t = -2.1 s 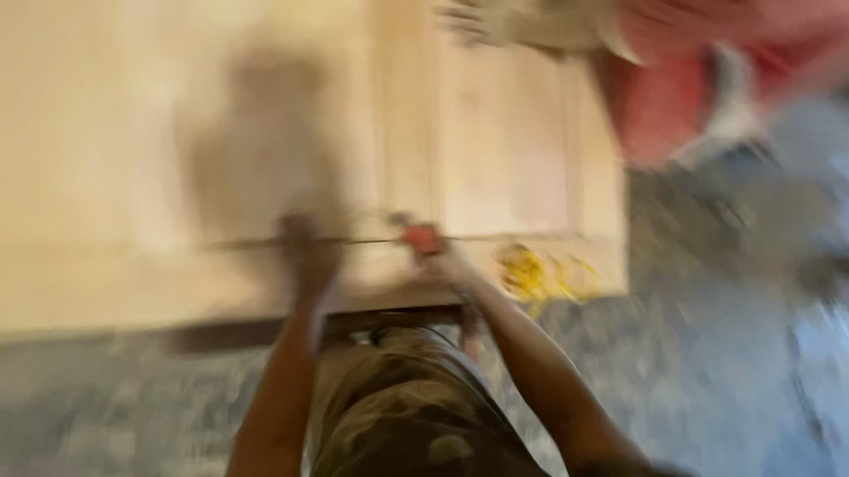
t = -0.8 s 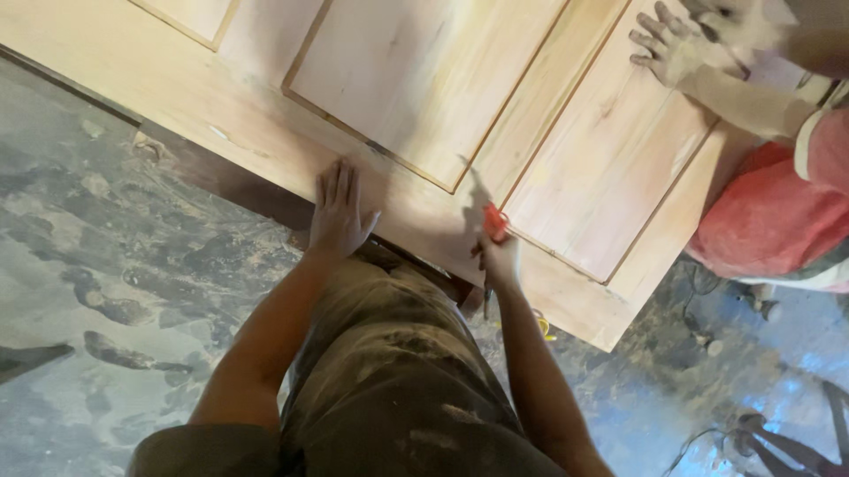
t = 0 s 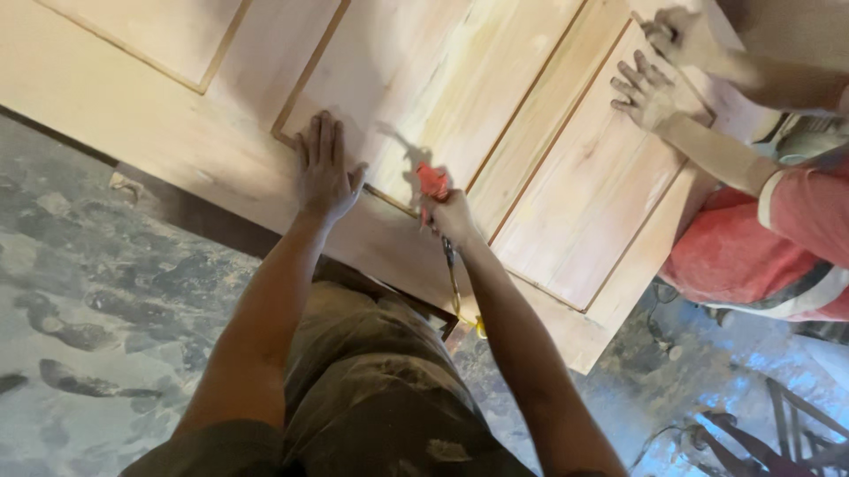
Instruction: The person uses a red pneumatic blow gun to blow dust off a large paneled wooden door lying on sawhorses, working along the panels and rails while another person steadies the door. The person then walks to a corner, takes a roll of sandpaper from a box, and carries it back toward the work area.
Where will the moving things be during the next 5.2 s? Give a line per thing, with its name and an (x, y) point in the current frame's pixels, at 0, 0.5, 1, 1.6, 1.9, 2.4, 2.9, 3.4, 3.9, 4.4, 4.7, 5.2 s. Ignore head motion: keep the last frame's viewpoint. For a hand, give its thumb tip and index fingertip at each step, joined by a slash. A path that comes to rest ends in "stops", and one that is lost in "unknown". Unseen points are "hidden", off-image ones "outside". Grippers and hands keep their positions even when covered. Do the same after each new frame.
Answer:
red pneumatic blow gun: (432, 186) (478, 82) (561, 78) (484, 129) (405, 182) (345, 201) (386, 95) outside outside outside outside (369, 161)
left hand: (371, 160)/(338, 110) (381, 140)/(352, 91) (376, 150)/(349, 104) (378, 135)/(350, 85) (384, 127)/(357, 78) (301, 167)/(281, 116) (318, 91)/(295, 33) (306, 117)/(287, 62) (294, 117)/(276, 62) (295, 115)/(276, 60) (299, 112)/(279, 55) (288, 92)/(278, 43)
right hand: (425, 188)/(425, 203) (471, 89)/(467, 108) (552, 79)/(549, 97) (471, 139)/(471, 157) (387, 196)/(393, 204) (323, 210)/(334, 217) (358, 98)/(371, 119) outside outside outside outside (354, 174)/(365, 183)

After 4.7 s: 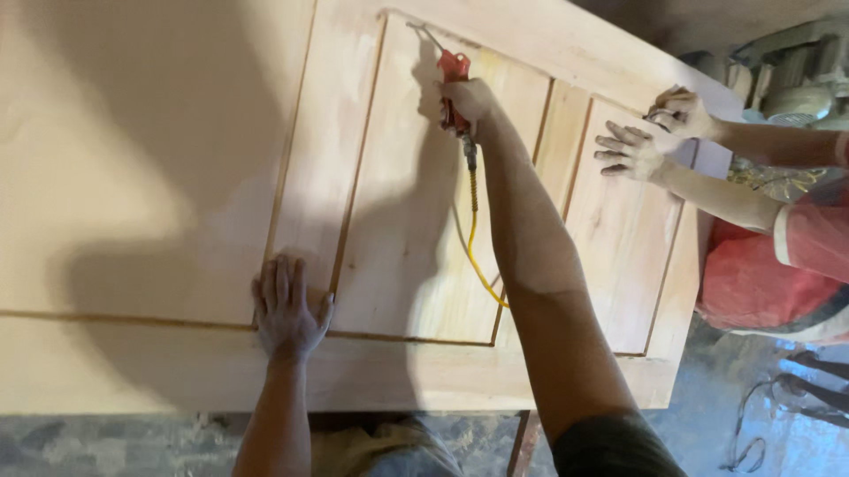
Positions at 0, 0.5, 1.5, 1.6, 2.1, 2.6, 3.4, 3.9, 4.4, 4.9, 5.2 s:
red pneumatic blow gun: (454, 72) (404, 314) (347, 383) (371, 377) (329, 355) (315, 351) (171, 361) (236, 384) (281, 415) (301, 333) (234, 316)
left hand: (330, 296)/(299, 260) (318, 288)/(297, 254) (248, 366)/(206, 330) (242, 370)/(198, 335) (274, 365)/(236, 322) (251, 356)/(207, 320) (132, 378)/(65, 344) (170, 410)/(126, 368) (229, 408)/(204, 357) (200, 376)/(168, 331) (193, 343)/(149, 301)
right hand: (432, 84)/(437, 98) (396, 333)/(405, 331) (332, 401)/(346, 404) (346, 388)/(354, 397) (315, 365)/(327, 379) (295, 371)/(310, 385) (149, 373)/(162, 392) (219, 402)/(230, 400) (266, 436)/(275, 454) (273, 344)/(269, 358) (214, 327)/(222, 338)

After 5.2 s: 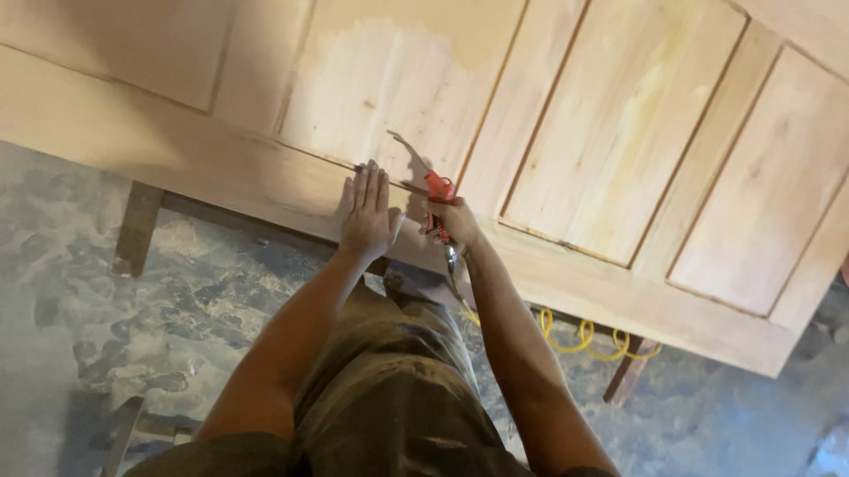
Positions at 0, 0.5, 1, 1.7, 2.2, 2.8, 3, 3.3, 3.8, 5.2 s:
red pneumatic blow gun: (439, 191) (507, 158) (493, 123) (544, 95) (463, 56) (510, 9) (480, 107) (458, 297) (470, 260) (533, 46)
left hand: (406, 205)/(383, 164) (390, 163)/(361, 125) (439, 111)/(416, 65) (430, 98)/(419, 62) (431, 96)/(419, 58) (432, 96)/(419, 58) (431, 96)/(421, 59) (430, 100)/(415, 61) (442, 151)/(428, 111) (427, 164)/(417, 124)
right hand: (425, 195)/(424, 208) (473, 160)/(465, 168) (474, 126)/(468, 138) (529, 97)/(521, 103) (458, 61)/(452, 72) (492, 18)/(487, 38) (467, 117)/(466, 120) (456, 289)/(469, 292) (470, 273)/(482, 264) (538, 60)/(541, 41)

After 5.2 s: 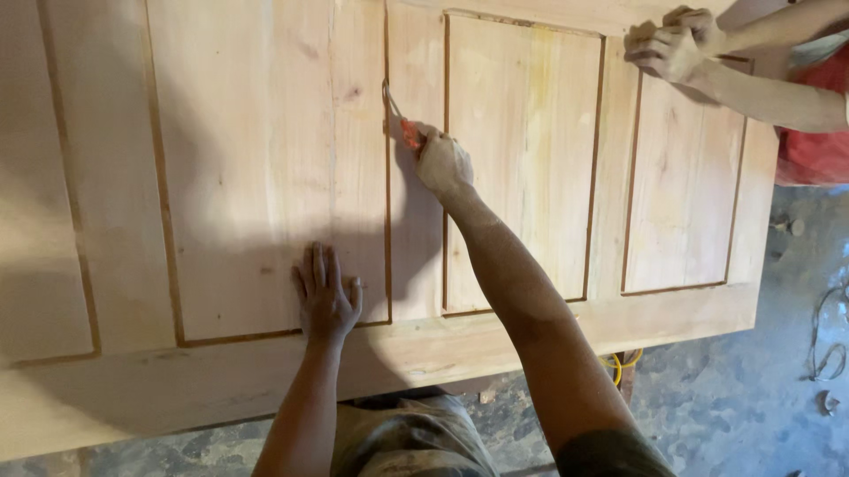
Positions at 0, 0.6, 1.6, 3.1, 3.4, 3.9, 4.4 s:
red pneumatic blow gun: (411, 134) (403, 69) (318, 24) (280, 211) (292, 336) (247, 308) (220, 183)
left hand: (355, 277)/(329, 246) (353, 280)/(326, 249) (357, 278)/(326, 245) (354, 266)/(319, 232) (315, 304)/(274, 281) (262, 299)/(218, 279) (277, 293)/(230, 273)
right hand: (422, 147)/(417, 126) (408, 76)/(403, 57) (296, 22)/(299, 34) (275, 229)/(276, 228) (299, 350)/(315, 328) (263, 315)/(280, 303) (238, 187)/(260, 187)

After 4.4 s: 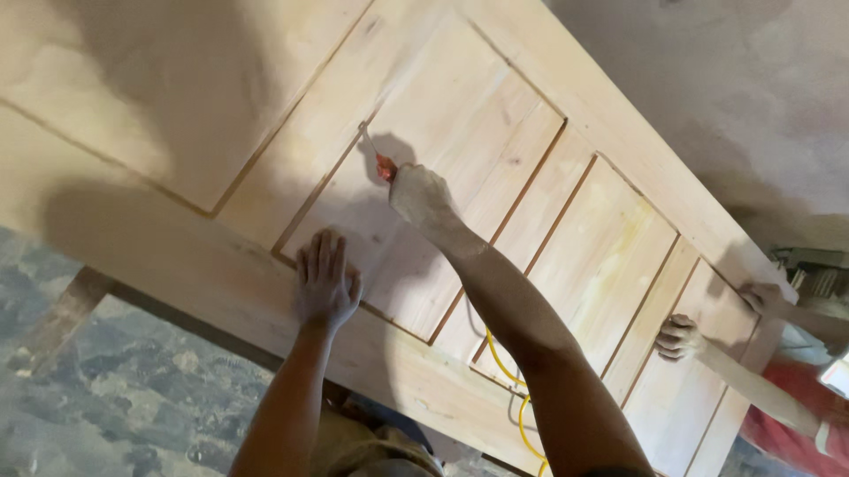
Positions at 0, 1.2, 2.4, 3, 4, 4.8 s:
red pneumatic blow gun: (385, 167) (588, 194) (416, 260) (437, 385) (499, 290) (504, 87)
left hand: (359, 272)/(341, 233) (350, 282)/(334, 247) (358, 270)/(338, 232) (368, 335)/(355, 300) (364, 246)/(338, 207) (354, 251)/(330, 210)
right hand: (397, 178)/(406, 188) (573, 183)/(564, 186) (412, 272)/(404, 276) (429, 393)/(422, 405) (485, 288)/(479, 293) (491, 86)/(485, 89)

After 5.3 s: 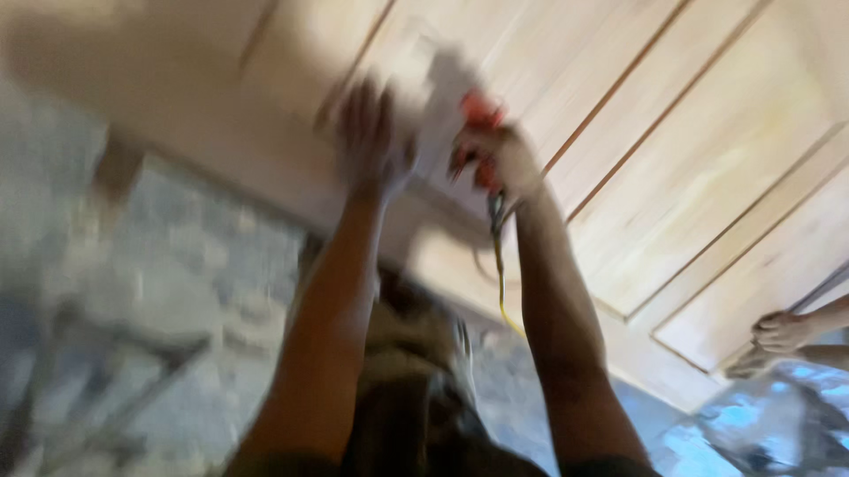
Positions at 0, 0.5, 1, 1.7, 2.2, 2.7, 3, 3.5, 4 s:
red pneumatic blow gun: (482, 122) (419, 230) (323, 198) (336, 75) outside outside outside (428, 3) (334, 117)
left hand: (416, 117)/(386, 58) (323, 181)/(282, 134) (288, 145)/(232, 81) (218, 35)/outside (228, 60)/(160, 30) (228, 61)/(159, 30) (231, 60)/(162, 30) (221, 48)/outside (211, 76)/(130, 21)
right hand: (445, 179)/(441, 172) (404, 239)/(402, 245) (306, 216)/(314, 218) (340, 90)/(359, 94) outside outside outside (409, 21)/(412, 34) (312, 133)/(321, 143)

